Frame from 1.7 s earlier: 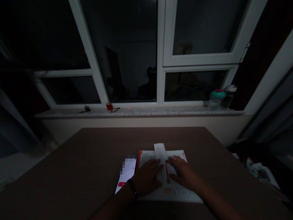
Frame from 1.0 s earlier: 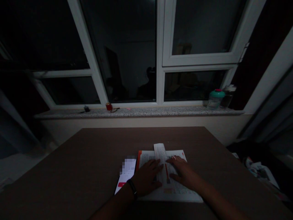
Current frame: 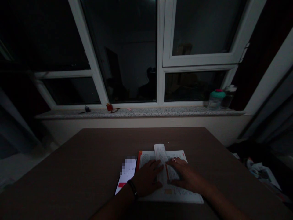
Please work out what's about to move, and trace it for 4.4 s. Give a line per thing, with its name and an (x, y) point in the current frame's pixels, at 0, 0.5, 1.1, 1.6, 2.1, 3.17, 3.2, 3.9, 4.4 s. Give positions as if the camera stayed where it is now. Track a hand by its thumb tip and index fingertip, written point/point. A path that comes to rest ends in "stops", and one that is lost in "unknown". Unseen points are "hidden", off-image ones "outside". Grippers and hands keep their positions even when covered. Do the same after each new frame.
right hand: (173, 183)/(167, 164) (175, 186)/(167, 165) (173, 181)/(166, 165) (174, 182)/(166, 167) (172, 168)/(168, 160) (172, 166)/(169, 160) (172, 166)/(169, 159) (174, 187)/(168, 172) (176, 192)/(167, 172)

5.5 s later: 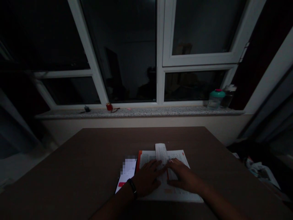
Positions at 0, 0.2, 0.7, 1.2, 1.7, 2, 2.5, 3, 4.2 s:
small pink eraser: (172, 162) (171, 162) (174, 158) (174, 159) (175, 165) (176, 169) (175, 168) (176, 167) (178, 161)
left hand: (159, 183)/(169, 167) (159, 184)/(168, 167) (161, 189)/(167, 170) (160, 189)/(167, 171) (158, 187)/(166, 176) (162, 187)/(165, 179) stops
right hand: (170, 183)/(166, 170) (172, 186)/(165, 169) (173, 172)/(167, 164) (174, 178)/(167, 166) (176, 164)/(170, 162) (173, 170)/(169, 168) (172, 169)/(169, 170) (173, 166)/(170, 167) (176, 161)/(172, 159)

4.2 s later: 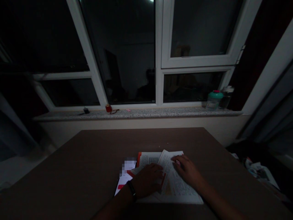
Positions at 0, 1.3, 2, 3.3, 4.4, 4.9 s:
small pink eraser: (178, 163) (174, 170) (177, 166) (178, 167) (171, 165) (175, 166)
left hand: (162, 189)/(164, 181) (159, 179)/(160, 175) (156, 168)/(160, 168) (159, 180)/(165, 173) (161, 186)/(167, 173) (162, 185)/(164, 172)
right hand: (175, 163)/(172, 161) (174, 178)/(167, 168) (174, 170)/(171, 164) (175, 169)/(173, 166) (170, 172)/(166, 159) (172, 170)/(168, 161)

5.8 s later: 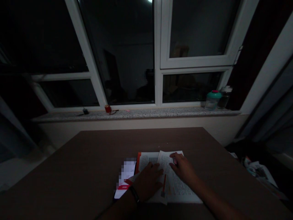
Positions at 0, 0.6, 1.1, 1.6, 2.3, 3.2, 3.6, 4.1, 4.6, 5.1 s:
loose printed paper sheet with red markings: (159, 178) (160, 176) (160, 177) (160, 177) (160, 177) (156, 179) (155, 180) stops
small pink eraser: (176, 162) (173, 162) (171, 166) (170, 165) (171, 163) (171, 163) (169, 175) (171, 161) (169, 172) (173, 161)
left hand: (161, 185)/(164, 172) (162, 185)/(163, 170) (161, 185)/(164, 170) (162, 185)/(164, 170) (161, 185)/(163, 170) (162, 185)/(168, 175) (162, 185)/(168, 176) (163, 188)/(167, 178) (163, 188)/(166, 181) (164, 188)/(169, 179)
right hand: (173, 164)/(171, 158) (174, 165)/(170, 158) (171, 170)/(168, 165) (171, 170)/(168, 164) (171, 167)/(168, 162) (171, 167)/(167, 161) (170, 181)/(166, 176) (171, 164)/(167, 161) (170, 177)/(166, 174) (172, 164)/(169, 161)

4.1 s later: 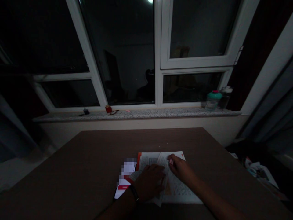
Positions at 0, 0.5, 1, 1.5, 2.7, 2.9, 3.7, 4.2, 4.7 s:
loose printed paper sheet with red markings: (155, 180) (153, 180) (153, 180) (152, 179) (155, 169) stops
small pink eraser: (171, 161) (169, 173) (173, 161) (172, 166) (175, 172) (175, 173) hidden hidden (176, 172)
left hand: (163, 188)/(167, 178) (163, 188)/(166, 181) (164, 188)/(169, 179) (163, 188)/(167, 182) (156, 181)/(167, 179) (156, 183)/(166, 179) (158, 181)/(165, 179) (160, 179)/(161, 181) (158, 173)/(163, 171)
right hand: (171, 165)/(167, 161) (170, 177)/(166, 174) (172, 164)/(169, 161) (172, 169)/(169, 166) (173, 177)/(170, 172) (173, 178)/(170, 174) (174, 186)/(171, 177) (171, 173)/(172, 176) (171, 174)/(173, 177)

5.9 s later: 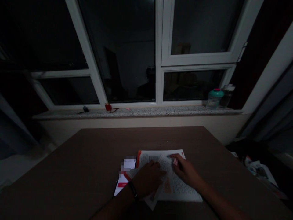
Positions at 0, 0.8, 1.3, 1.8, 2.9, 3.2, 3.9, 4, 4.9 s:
loose printed paper sheet with red markings: (152, 179) (153, 185) (152, 185) (153, 185) (153, 186) (153, 186) (154, 183) (154, 182) (155, 181)
small pink eraser: (175, 162) (169, 166) hidden hidden hidden hidden hidden hidden hidden
left hand: (162, 182)/(167, 175) (164, 189)/(167, 176) (164, 189)/(167, 175) (165, 188)/(167, 176) (164, 187)/(169, 176) (164, 188)/(169, 176) (166, 197)/(168, 174) (165, 196)/(168, 173) (165, 193)/(168, 174)
right hand: (174, 164)/(170, 158) (170, 169)/(168, 165) (172, 171)/(172, 173) (172, 166)/(171, 171) (173, 168)/(172, 170) (171, 172)/(171, 177) (173, 163)/(173, 167) (173, 166)/(173, 169) (171, 173)/(171, 176)

